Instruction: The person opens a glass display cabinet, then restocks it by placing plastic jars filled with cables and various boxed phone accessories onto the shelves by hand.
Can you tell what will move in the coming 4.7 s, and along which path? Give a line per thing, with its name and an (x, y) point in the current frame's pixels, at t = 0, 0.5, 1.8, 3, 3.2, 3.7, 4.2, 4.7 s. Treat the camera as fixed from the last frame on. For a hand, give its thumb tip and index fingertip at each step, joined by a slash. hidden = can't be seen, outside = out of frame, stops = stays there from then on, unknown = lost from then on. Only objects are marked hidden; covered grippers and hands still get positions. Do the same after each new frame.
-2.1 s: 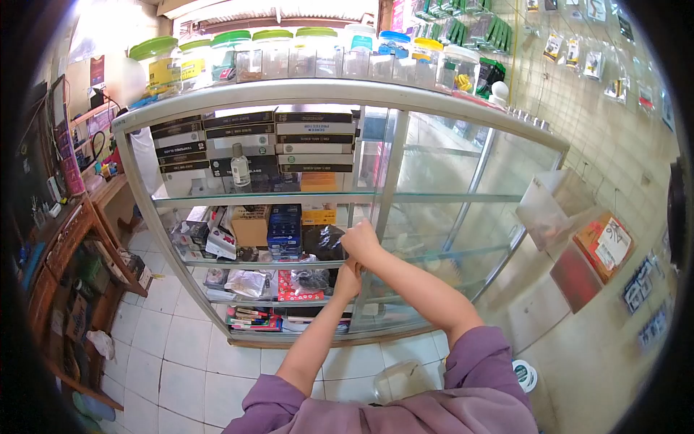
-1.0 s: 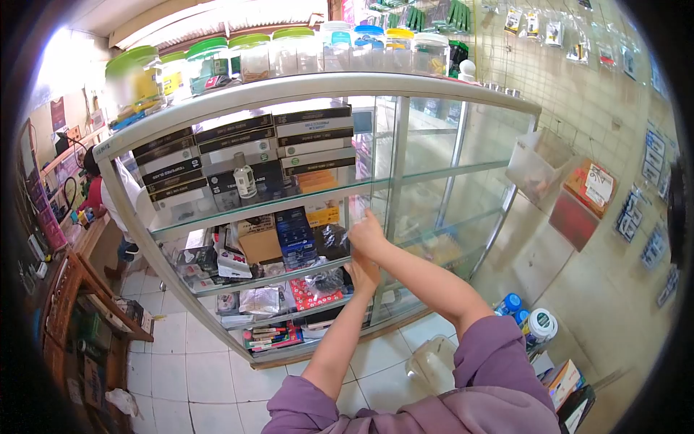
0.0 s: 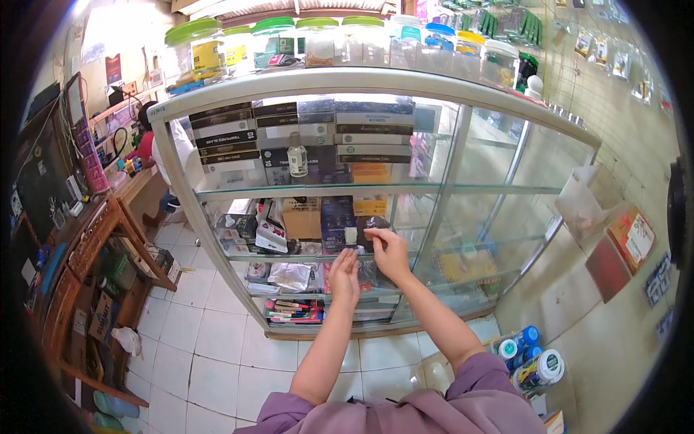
sliding glass cabinet door: (349, 212) (317, 212) (328, 191) stops
sliding glass cabinet door: (499, 222) (499, 222) (499, 222) (488, 205) (480, 201) (392, 200) (332, 205) (328, 195)
left hand: (350, 260)/(346, 251) (322, 252)/(321, 246) (400, 283)/(398, 275) (490, 270)/(504, 260) (474, 275)/(490, 261) (454, 297)/(465, 286) (434, 302)/(442, 291) (423, 304)/(431, 291)
right hand: (377, 237)/(371, 231) (334, 243)/(328, 234) (452, 268)/(452, 259) (544, 222)/(549, 224) (529, 223)/(538, 225) (466, 237)/(484, 230) (438, 238)/(455, 232) (429, 239)/(444, 235)

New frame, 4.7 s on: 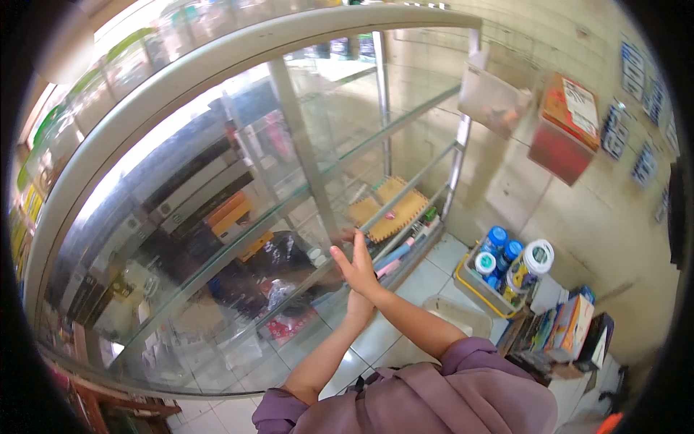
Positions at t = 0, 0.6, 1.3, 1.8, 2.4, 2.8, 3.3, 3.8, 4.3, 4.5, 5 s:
sliding glass cabinet door: (206, 255) (254, 284) stops
empty clear plastic tub: (460, 320) (460, 320) (444, 329) (362, 389) outside outside stops
left hand: (375, 294)/(374, 276) (412, 314)/(406, 294) (413, 335)/(406, 327) (350, 424)/(342, 424) outside outside (336, 399)/(320, 402) (406, 325)/(388, 322) (427, 300)/(420, 301) (434, 289)/(426, 291) (500, 266)/(493, 267)
right hand: (332, 249)/(347, 228) (477, 293)/(482, 286) (475, 336)/(484, 332) (385, 363)/(386, 355) (314, 426)/(310, 413) (327, 423)/(320, 406) (406, 333)/(412, 321) (461, 311)/(466, 307) (501, 309)/(506, 312) (509, 305)/(523, 307) (516, 296)/(535, 295)

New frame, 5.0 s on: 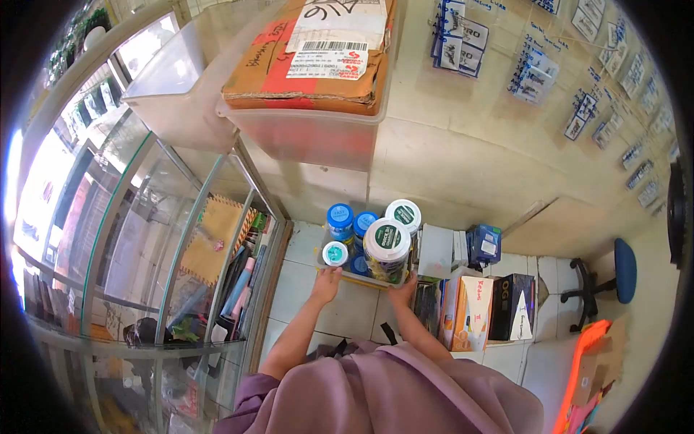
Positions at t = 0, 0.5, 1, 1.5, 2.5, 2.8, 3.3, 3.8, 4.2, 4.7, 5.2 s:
plastic bin with yellow handles: (367, 260) (362, 262) (366, 261) (361, 265) (332, 295) (321, 305) (314, 319) (306, 318) stops
white-lidded jar of cables: (387, 248) (387, 248) (387, 248) (387, 248) (387, 248) (387, 248) (387, 248) (319, 299) (266, 299) (217, 259) (203, 246)
left hand: (341, 269)/(337, 268) (300, 285)/(292, 280) (323, 265)/(317, 262) (317, 266)/(311, 258) (298, 326)/(285, 318) (295, 343)/(280, 337) (291, 359)/(278, 360) (302, 326)/(294, 316) (268, 336)/(243, 320) (236, 283)/(192, 270) (218, 256)/(185, 251)
right hand: (388, 281)/(413, 270) (386, 285)/(401, 288) (393, 280)/(406, 280) (393, 283)/(406, 282) (370, 301)/(385, 290) (360, 306)/(372, 290) (355, 303)/(359, 291) (339, 308)/(332, 293) (291, 314)/(288, 290) (227, 261)/(230, 234) (211, 250)/(212, 220)

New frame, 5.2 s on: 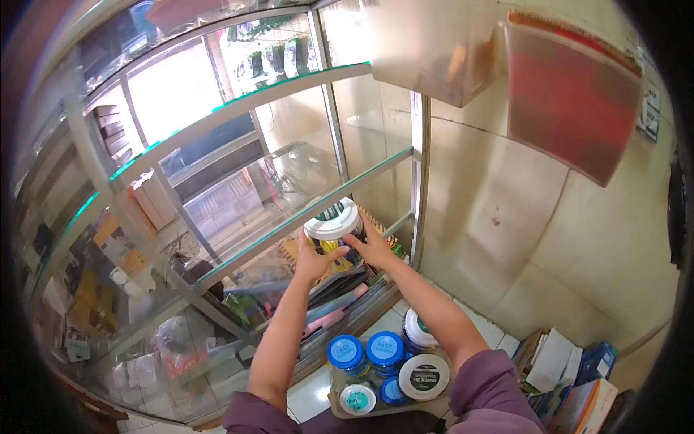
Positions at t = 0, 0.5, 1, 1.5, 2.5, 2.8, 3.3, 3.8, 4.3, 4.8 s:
white-lidded jar of cables: (333, 231) (348, 195) (340, 183) (336, 182) (341, 182) (332, 185) stops
white-lidded jar of cables: (421, 331) (421, 331) (421, 331) (421, 331) (421, 331) (421, 331) (428, 329) (443, 321) (378, 251) (349, 234)
left hand: (346, 251)/(306, 226) (353, 213)/(315, 200) (348, 193)/(311, 191) (334, 205)/(329, 192) (336, 208)/(346, 196) (343, 239)/(340, 230) (418, 333)/(394, 317) (437, 332)/(418, 310) (375, 270)/(347, 247) (344, 240)/(319, 227)
right hand: (343, 239)/(360, 212) (363, 222)/(362, 214) (355, 212)/(348, 200) (357, 205)/(346, 199) (366, 214)/(352, 203) (385, 241)/(364, 227) (433, 341)/(451, 304) (431, 344)/(456, 308) (379, 277)/(401, 222) (351, 252)/(359, 206)

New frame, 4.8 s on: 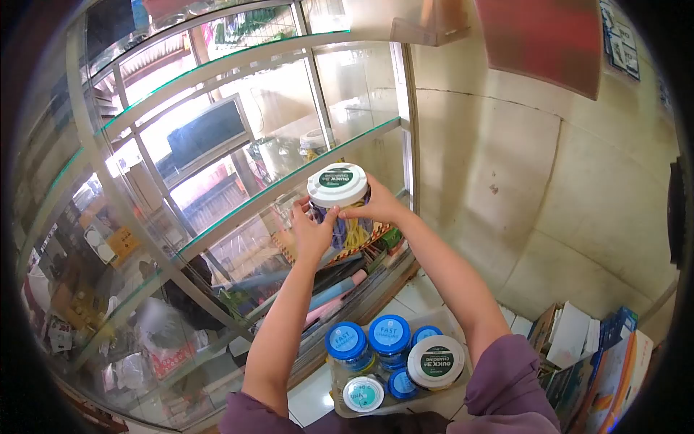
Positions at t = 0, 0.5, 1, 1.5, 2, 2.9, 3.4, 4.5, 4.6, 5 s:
white-lidded jar of cables: (339, 201) (350, 181) (352, 167) stops
white-lidded jar of cables: (435, 365) (435, 365) (435, 365) (435, 365) (435, 365) (432, 366) (457, 366) (295, 224) (294, 221) (305, 195)
left hand: (336, 209)/(308, 200) (354, 203)/(333, 196) (357, 194)/(346, 186) (355, 200)/(356, 193) (362, 261)/(355, 246) (414, 366)/(393, 359) (454, 380)/(422, 349) (322, 249)/(266, 229) (318, 244)/(269, 228) (312, 229)/(274, 203)
right hand: (342, 217)/(349, 172) (374, 212)/(370, 201) (368, 201)/(371, 185) (364, 200)/(368, 185) (395, 266)/(397, 240) (427, 395)/(443, 336) (450, 390)/(479, 344) (294, 233)/(317, 194) (308, 238)/(323, 219) (319, 225)/(317, 214)

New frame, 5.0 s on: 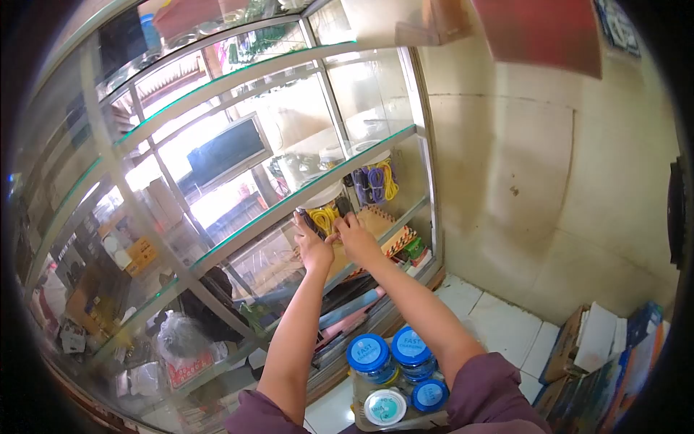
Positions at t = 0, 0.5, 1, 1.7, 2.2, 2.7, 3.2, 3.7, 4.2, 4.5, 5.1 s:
white-lidded jar of cables: (324, 206) (325, 195) (323, 194) (318, 196) (312, 194) stops
blue-lidded jar of cables: (413, 350) (413, 350) (413, 350) (413, 350) (413, 350) (416, 350) (430, 315) (319, 244) (297, 234) (290, 226) (286, 214)
left hand: (333, 240)/(294, 215) (329, 214)/(319, 211) (332, 220)/(322, 213) (331, 224)/(324, 213) (342, 264)/(339, 256) (404, 371)/(398, 333) (426, 349)/(402, 300) (316, 261)/(287, 250) (300, 256)/(280, 257) (292, 239)/(275, 244) (293, 233)/(289, 231)
right hand: (340, 236)/(337, 225) (336, 218)/(334, 206) (338, 222)/(337, 211) (334, 221)/(332, 206) (364, 269)/(372, 245) (417, 377)/(430, 324) (425, 351)/(446, 298) (322, 270)/(342, 238) (305, 258)/(313, 245) (308, 255)/(302, 238) (305, 240)/(296, 226)

